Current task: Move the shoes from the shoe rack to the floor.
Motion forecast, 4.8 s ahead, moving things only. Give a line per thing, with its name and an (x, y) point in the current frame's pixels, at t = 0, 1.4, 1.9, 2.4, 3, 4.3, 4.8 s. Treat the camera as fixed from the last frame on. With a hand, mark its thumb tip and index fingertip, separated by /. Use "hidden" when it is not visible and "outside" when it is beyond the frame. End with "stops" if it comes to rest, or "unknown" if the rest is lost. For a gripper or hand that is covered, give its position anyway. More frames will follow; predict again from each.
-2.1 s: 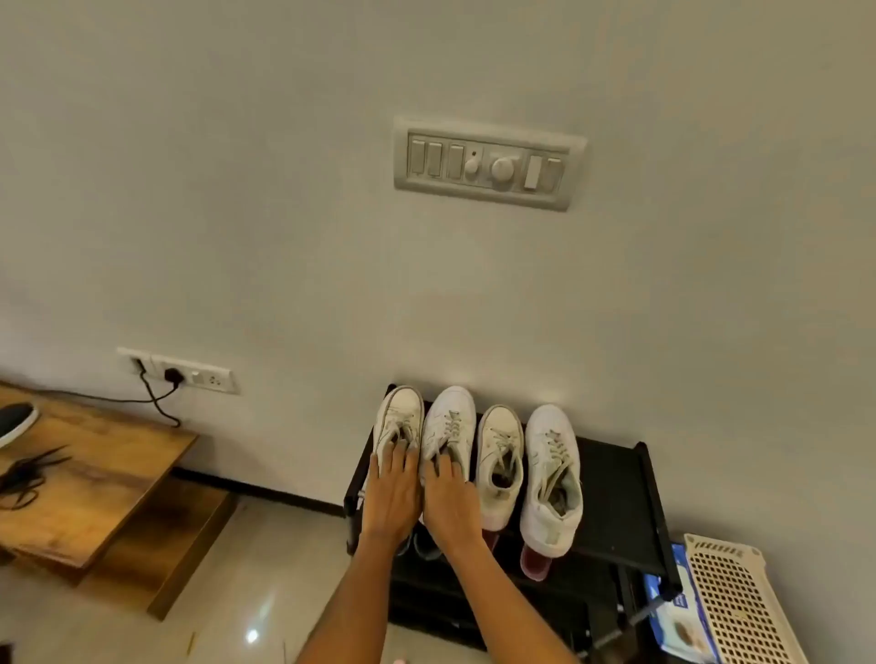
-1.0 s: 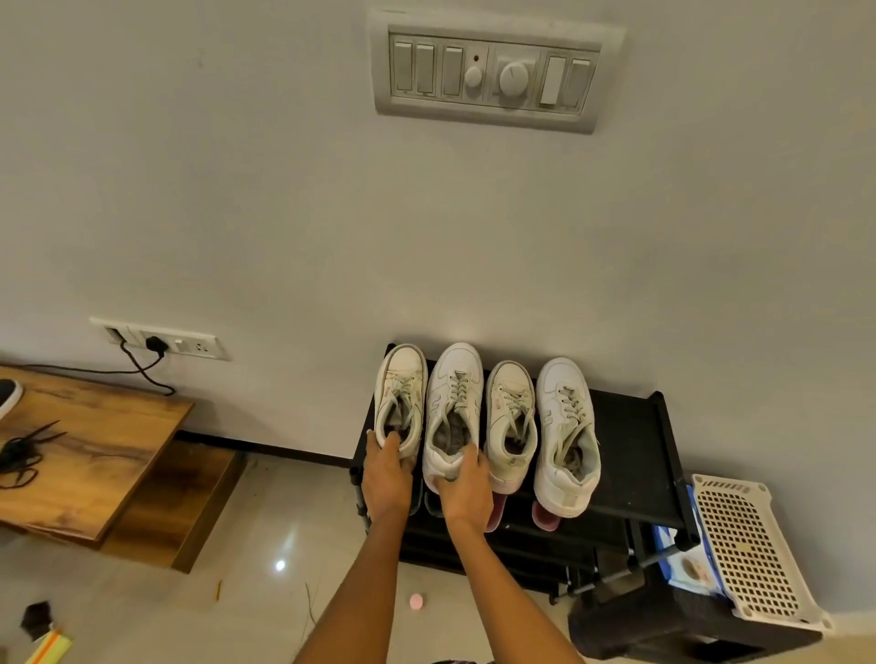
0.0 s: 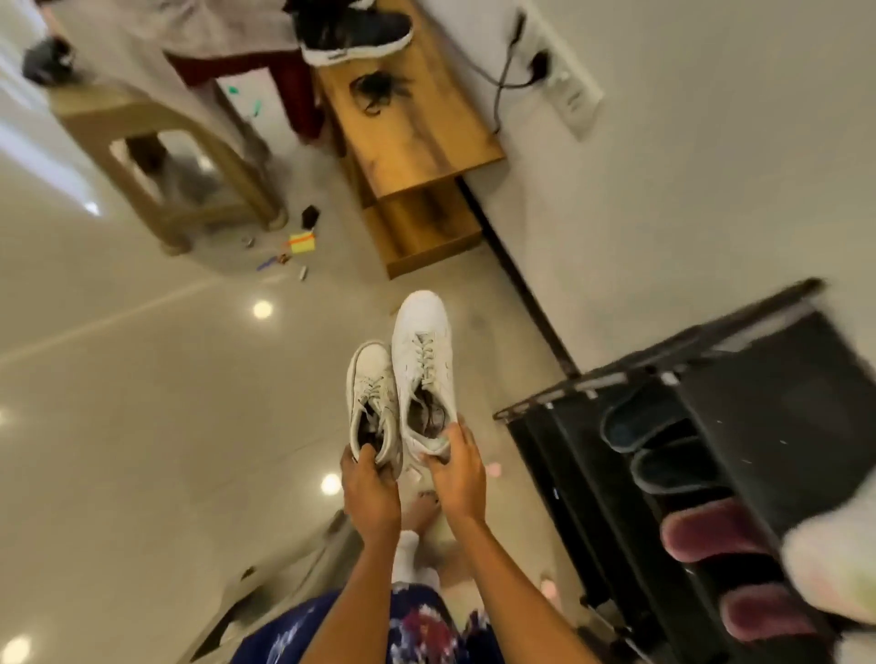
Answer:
cream lace-up sneaker: (372, 401) (296, 431) stops
large white sneaker: (423, 372) (333, 405) stops
cream lace-up sneaker: (838, 555) (838, 555) (838, 555) (838, 555) outside (535, 288) (351, 384)
large white sneaker: (857, 649) (857, 649) (857, 649) (857, 649) outside (637, 282) (395, 359)
left hand: (382, 464)/(373, 456) (352, 432)/(351, 428) (555, 406)/(550, 395) outside outside (552, 391)/(550, 373) (358, 434)/(356, 417)
right hand: (423, 455)/(439, 426) (377, 448)/(381, 431) (584, 414)/(597, 396) outside outside (607, 396)/(636, 388) (402, 425)/(408, 407)

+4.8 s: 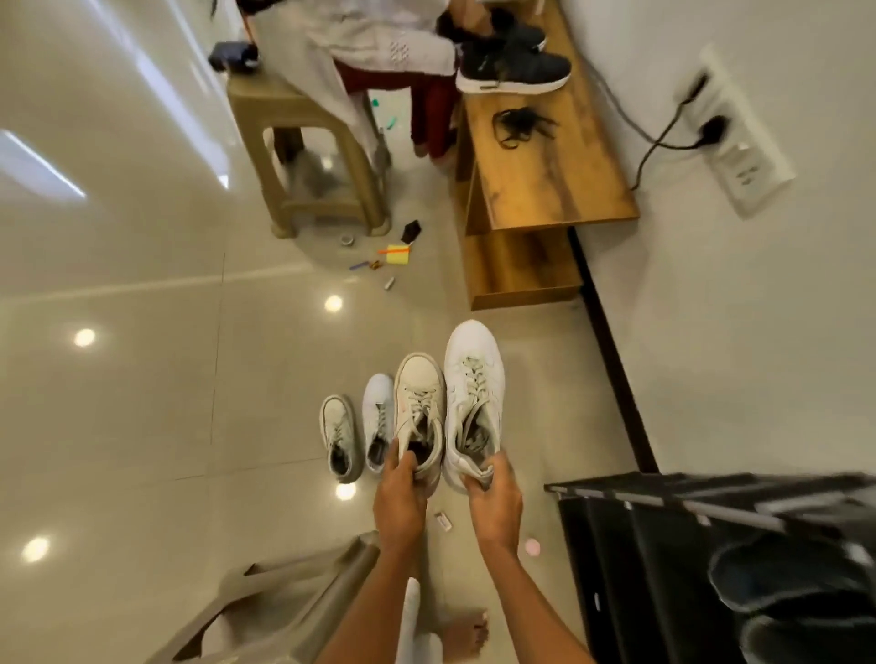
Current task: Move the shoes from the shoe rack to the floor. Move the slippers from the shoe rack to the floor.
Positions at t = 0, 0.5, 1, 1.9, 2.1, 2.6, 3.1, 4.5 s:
large white sneaker: (474, 403) (455, 407) (459, 401) stops
dark slipper with a pale spot: (787, 575) (787, 575) (787, 575) (787, 575) (787, 575) (787, 575) (787, 575) (795, 611)
dark blue slipper: (808, 639) (808, 639) (808, 639) (808, 639) (808, 639) (808, 639) (808, 639) outside
left hand: (419, 476)/(421, 456) (422, 452)/(419, 438) (426, 463)/(425, 434) (452, 460)/(444, 440) (446, 458)/(441, 436) (498, 483)/(498, 464) (616, 576)/(616, 562) outside/(762, 655)
right hand: (468, 481)/(480, 464) (451, 450)/(458, 445) (459, 442)/(467, 437) (455, 445)/(464, 435) (462, 449)/(464, 426) (509, 498)/(514, 482) (610, 601)/(616, 581) outside

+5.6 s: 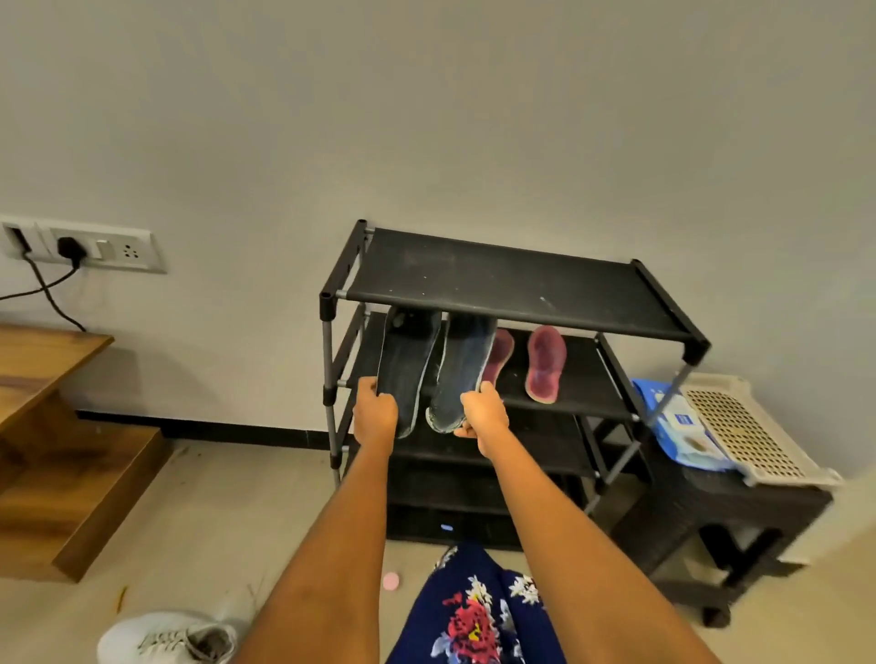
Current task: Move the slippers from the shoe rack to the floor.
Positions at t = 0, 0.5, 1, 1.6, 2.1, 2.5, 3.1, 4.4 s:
dark slipper with a pale spot: (407, 367) (581, 491) (693, 628) outside outside outside stops
dark blue slipper: (461, 370) (658, 517) outside outside outside stops
pink slipper: (498, 355) (498, 355) (498, 355) (498, 355) (498, 355) (498, 355) (498, 355) (694, 585)
pink slipper: (545, 363) (545, 363) (545, 363) (545, 363) (545, 363) (545, 363) (550, 361) (725, 624)
left hand: (379, 401)/(377, 381) (542, 537)/(559, 523) (697, 614)/(685, 614) outside outside (771, 626)/(780, 645) (554, 394)/(560, 390) (669, 568)/(673, 575)
right hand: (471, 403)/(467, 392) (653, 614)/(647, 594) outside outside outside outside/(776, 656) (590, 409)/(580, 403) (727, 663)/(713, 651)

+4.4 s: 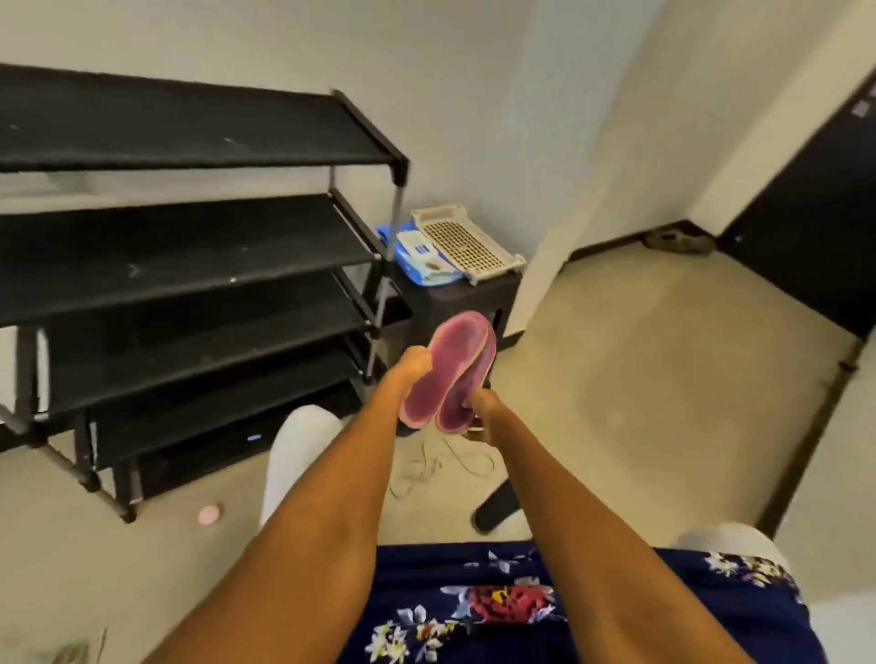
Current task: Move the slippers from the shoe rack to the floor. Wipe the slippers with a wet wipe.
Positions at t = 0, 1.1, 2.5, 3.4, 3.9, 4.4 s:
pink slipper: (442, 367) (605, 567) hidden hidden hidden hidden
pink slipper: (469, 383) (607, 626) hidden hidden hidden hidden
blue wet wipes pack: (419, 255) (419, 255) (419, 255) (414, 251) (425, 273) (426, 277)
left hand: (423, 363)/(429, 368) (588, 568)/(589, 566) (473, 305)/(477, 309) (438, 249)/(411, 234) (442, 265)/(423, 257) (436, 262)/(411, 258)
right hand: (468, 404)/(461, 403) (602, 640)/(598, 643) (496, 322)/(487, 314) (445, 266)/(444, 248) (453, 267)/(448, 255) (446, 269)/(439, 260)

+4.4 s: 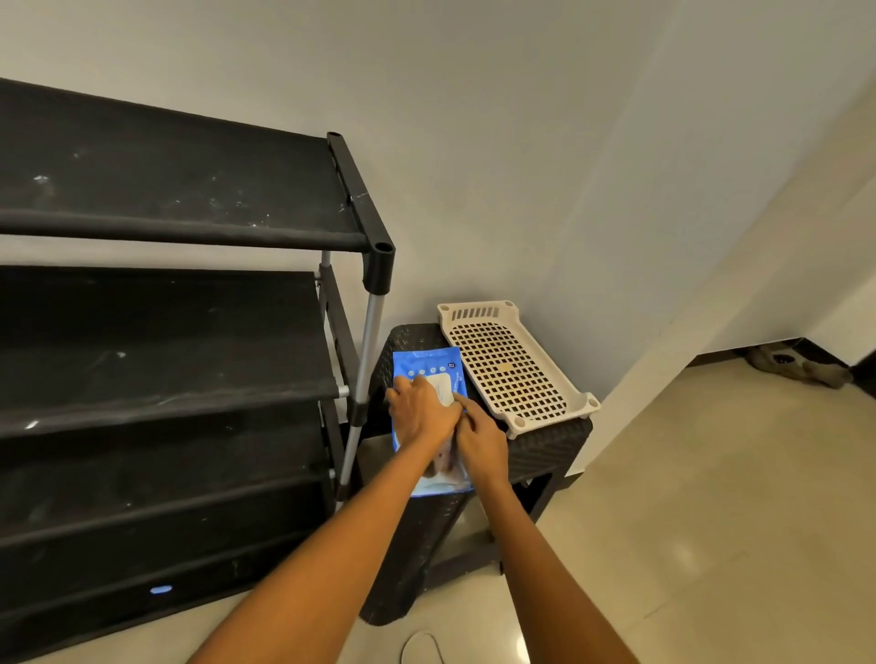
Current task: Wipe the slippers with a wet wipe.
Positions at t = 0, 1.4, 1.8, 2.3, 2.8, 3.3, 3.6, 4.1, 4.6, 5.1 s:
blue wet wipes pack: (433, 418) (435, 415) (435, 415) (433, 417) (444, 415) (446, 416) (447, 414) (414, 435) (424, 421) (435, 391)
light blue wet wipe: hidden (441, 409) (441, 409) (444, 411) (457, 402) (472, 369) (477, 390) (444, 426) (467, 379) (471, 383)
left hand: (455, 394)/(420, 379) (393, 387)/(391, 385) (467, 454)/(453, 406) (468, 458)/(457, 414) (469, 451)/(465, 408) (470, 448)/(465, 410) (460, 467)/(438, 429) (438, 426)/(390, 420) (460, 416)/(432, 395) (474, 414)/(452, 381)
right hand: (467, 411)/(459, 391) (463, 417)/(462, 384) (468, 413)/(462, 385) (444, 400)/(445, 397) (475, 388)/(476, 389) (497, 344)/(490, 348) (507, 348)/(499, 349) (462, 433)/(466, 433) (502, 374)/(497, 359) (483, 392)/(486, 380)

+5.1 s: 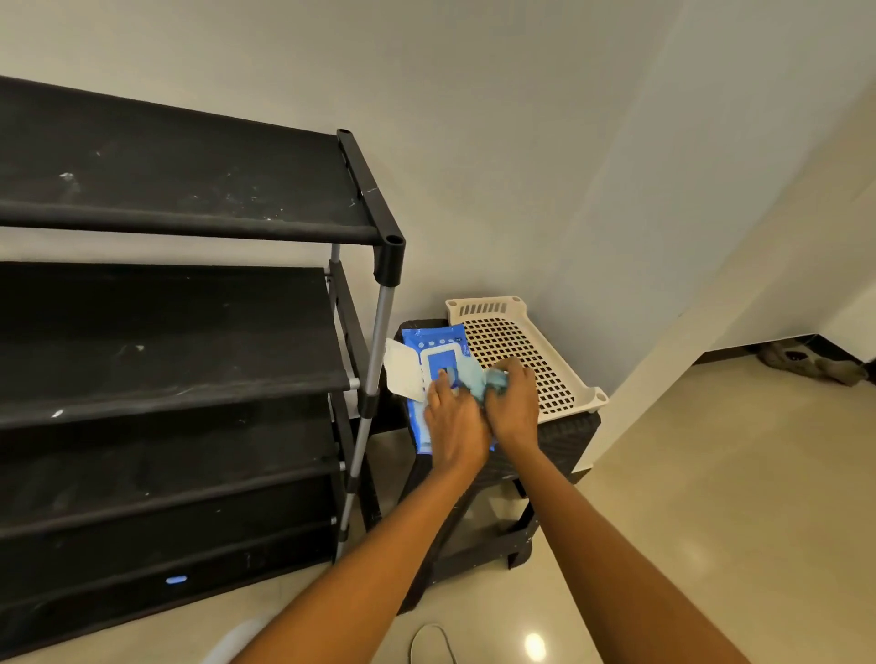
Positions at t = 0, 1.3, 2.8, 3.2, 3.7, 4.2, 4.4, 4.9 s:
blue wet wipes pack: (443, 385) (437, 368) stops
light blue wet wipe: (479, 376) (506, 372) (490, 387) (516, 459) (619, 659) outside outside outside
left hand: (482, 408)/(461, 375) (463, 386)/(453, 368) (457, 386)/(450, 356) (509, 425)/(513, 431) (594, 574)/(601, 600) (581, 639)/outside outside outside
right hand: (491, 385)/(494, 374) (539, 312)/(541, 306) (497, 391)/(487, 377) (541, 437)/(505, 429) (604, 636)/(601, 585) outside outside outside

